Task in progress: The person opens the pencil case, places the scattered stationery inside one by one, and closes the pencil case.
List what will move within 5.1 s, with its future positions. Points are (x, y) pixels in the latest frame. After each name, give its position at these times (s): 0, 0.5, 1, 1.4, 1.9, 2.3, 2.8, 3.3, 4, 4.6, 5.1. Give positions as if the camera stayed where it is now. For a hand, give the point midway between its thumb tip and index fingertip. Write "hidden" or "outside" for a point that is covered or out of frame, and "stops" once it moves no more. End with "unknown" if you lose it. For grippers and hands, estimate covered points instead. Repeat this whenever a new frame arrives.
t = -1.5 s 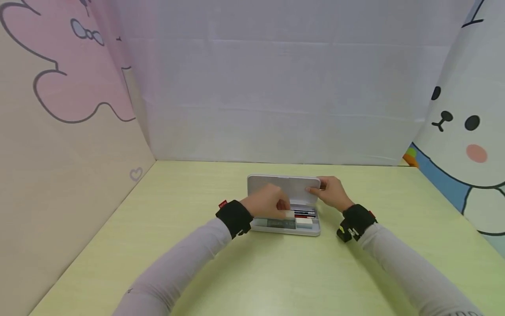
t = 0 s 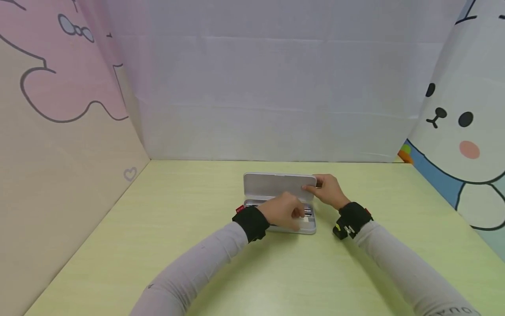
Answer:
black striped pencil: (274, 210) (274, 210) (274, 210) (274, 210) (274, 210) (274, 210) (274, 210) (274, 210) (274, 210) (263, 208) (268, 209)
left hand: (300, 223) (283, 221) (257, 211) (245, 195) (252, 183) (249, 184) stops
right hand: (304, 188) (304, 187) (304, 187) (304, 187) (303, 187) (300, 187) (299, 188) (311, 194) (285, 208) (277, 213) (278, 213)

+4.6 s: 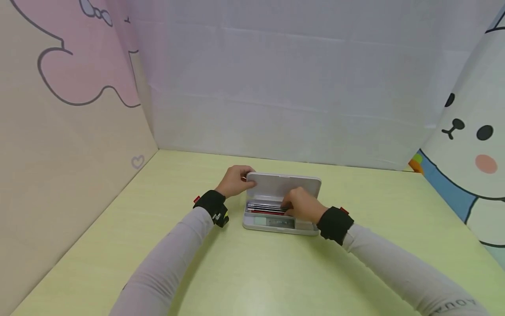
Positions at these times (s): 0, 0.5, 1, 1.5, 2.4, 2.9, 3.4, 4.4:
light gray pencil case: (282, 205) (282, 205) (282, 205) (282, 206) (282, 206) (282, 214) (282, 215) (281, 204)
left hand: (256, 181) (256, 181) (256, 182) (257, 182) (254, 170) (255, 190) (258, 214) (259, 204)
right hand: (284, 212) (284, 212) (285, 208) (304, 180) (315, 178) (312, 195) (304, 217) (300, 208)

